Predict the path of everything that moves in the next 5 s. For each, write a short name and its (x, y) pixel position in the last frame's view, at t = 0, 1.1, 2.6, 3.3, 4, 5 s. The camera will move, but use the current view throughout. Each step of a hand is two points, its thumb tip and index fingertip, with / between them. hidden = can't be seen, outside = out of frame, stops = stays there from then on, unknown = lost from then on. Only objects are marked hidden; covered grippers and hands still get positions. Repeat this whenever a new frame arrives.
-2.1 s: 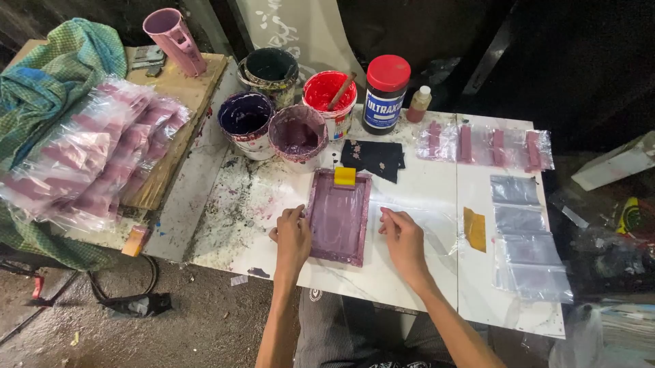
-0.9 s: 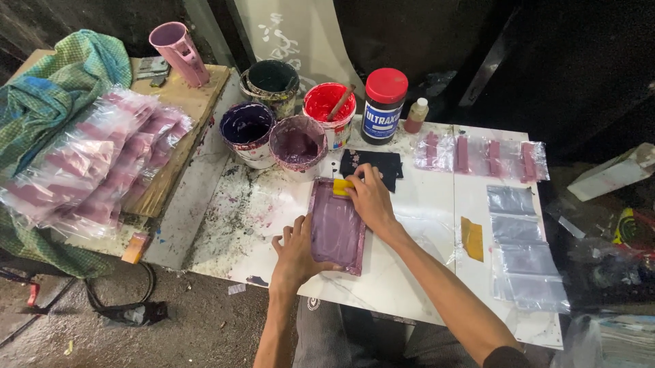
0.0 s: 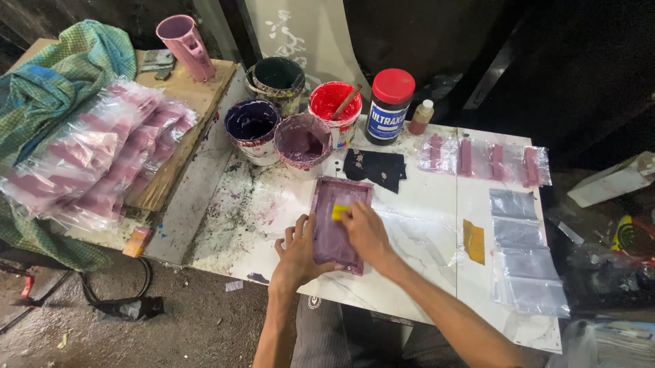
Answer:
yellow squeegee: (341, 213) (352, 199) (336, 224) (335, 209) (331, 199) (334, 230)
right hand: (345, 222)/(344, 221) (353, 202)/(355, 204) (342, 236)/(340, 233) (340, 216)/(340, 212) (332, 202)/(335, 204) (339, 229)/(341, 234)

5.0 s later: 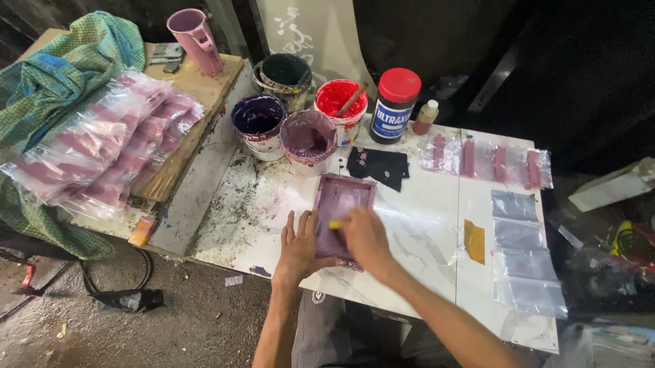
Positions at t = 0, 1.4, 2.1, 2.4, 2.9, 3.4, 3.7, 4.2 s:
yellow squeegee: (337, 225) (349, 185) stops
left hand: (346, 269)/(316, 212) (345, 269)/(316, 212) (340, 255)/(315, 212) (315, 223)/(307, 205) stops
right hand: (342, 224)/(344, 230) (349, 186)/(350, 182) (383, 193)/(375, 183) (382, 231)/(375, 225) (374, 238)/(373, 225) stops

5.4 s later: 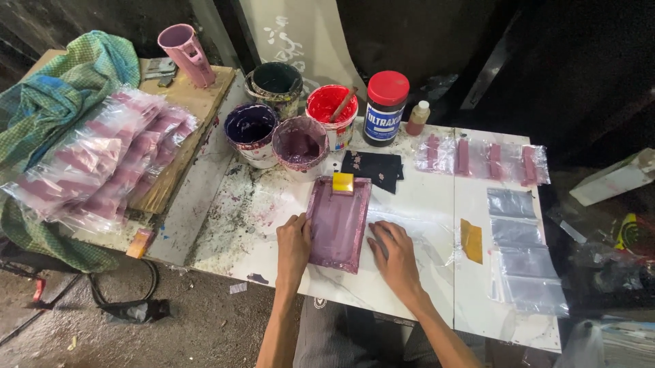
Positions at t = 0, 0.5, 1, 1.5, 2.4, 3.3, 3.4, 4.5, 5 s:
yellow squeegee: (343, 184) (382, 179) (424, 195) (391, 194) (376, 190) stops
purple screen printing frame: (338, 224) (374, 222) (414, 239) (381, 234) (368, 230) stops
left hand: (307, 222)/(310, 219) (341, 225)/(343, 221) (372, 247)/(382, 230) (330, 233)/(332, 226) (337, 252)/(335, 240) (338, 253)/(335, 240) (338, 253)/(335, 241) (338, 253)/(335, 241) (347, 253)/(342, 234)
right hand: (370, 240)/(368, 228) (411, 239)/(406, 225) (437, 252)/(446, 245) (405, 246)/(413, 237) (391, 241)/(398, 231) (395, 235)/(401, 228) (395, 235)/(401, 229) (396, 234)/(400, 228) (417, 217)/(411, 216)

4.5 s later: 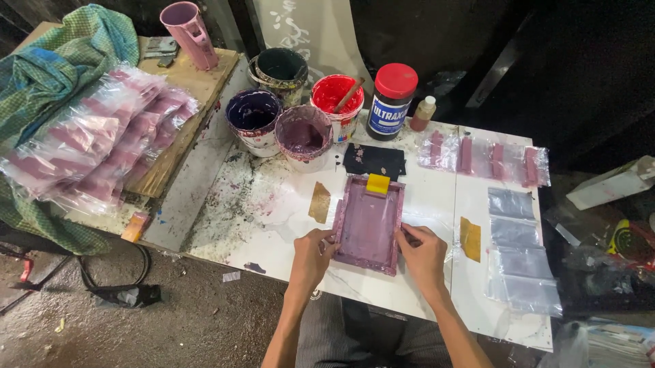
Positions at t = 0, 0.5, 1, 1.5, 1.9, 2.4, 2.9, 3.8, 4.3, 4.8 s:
yellow squeegee: (378, 185) (378, 186) (378, 186) (378, 186) (379, 186) (372, 199) (375, 199) (368, 199) (359, 248) (361, 261)
left hand: (338, 247)/(336, 235) (348, 247)/(344, 228) (349, 240)/(340, 227) (349, 240)/(340, 224) (365, 269)/(345, 224) (358, 272)/(344, 224) (357, 270)/(344, 229) (357, 273)/(344, 230) (359, 270)/(343, 225) (359, 270)/(341, 230)
right hand: (397, 231)/(401, 224) (419, 215)/(413, 214) (400, 225)/(402, 219) (402, 224)/(405, 218) (385, 185)/(383, 173) (375, 205)/(371, 201) (381, 203)/(377, 204) (372, 201)/(370, 201) (367, 257)/(362, 250) (368, 264)/(363, 264)

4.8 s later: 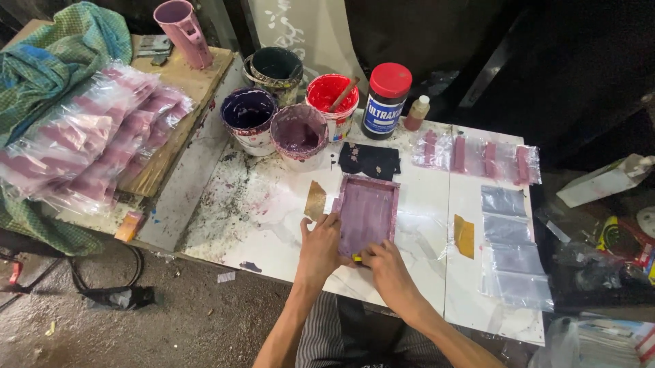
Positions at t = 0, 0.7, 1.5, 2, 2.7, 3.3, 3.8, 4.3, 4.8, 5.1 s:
yellow squeegee: (358, 259) (368, 250) (370, 189) (371, 190) (357, 245) (355, 242) (364, 211) (365, 211) (353, 220) (347, 250)
right hand: (365, 262)/(360, 262) (367, 250)/(364, 252) (372, 193)/(368, 189) (377, 194)/(371, 193) (369, 254)/(360, 251) (362, 250)/(358, 251) (371, 222)/(366, 215) (374, 217)/(368, 222) (358, 225)/(354, 225) (351, 254)/(347, 252)

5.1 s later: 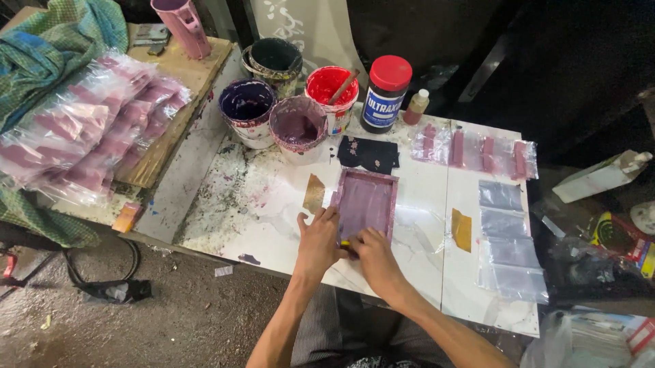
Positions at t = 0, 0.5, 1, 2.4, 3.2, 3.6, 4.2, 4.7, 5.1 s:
yellow squeegee: (347, 243) (371, 186) (368, 186) (368, 201) (356, 237) (364, 188) (368, 184) (354, 248) (373, 189)
right hand: (350, 247)/(347, 245) (374, 188)/(371, 187) (373, 188)/(368, 189) (371, 207)/(368, 212) (355, 245)/(356, 245) (367, 190)/(364, 190) (374, 187)/(370, 186) (367, 258)/(358, 247) (374, 191)/(369, 187)

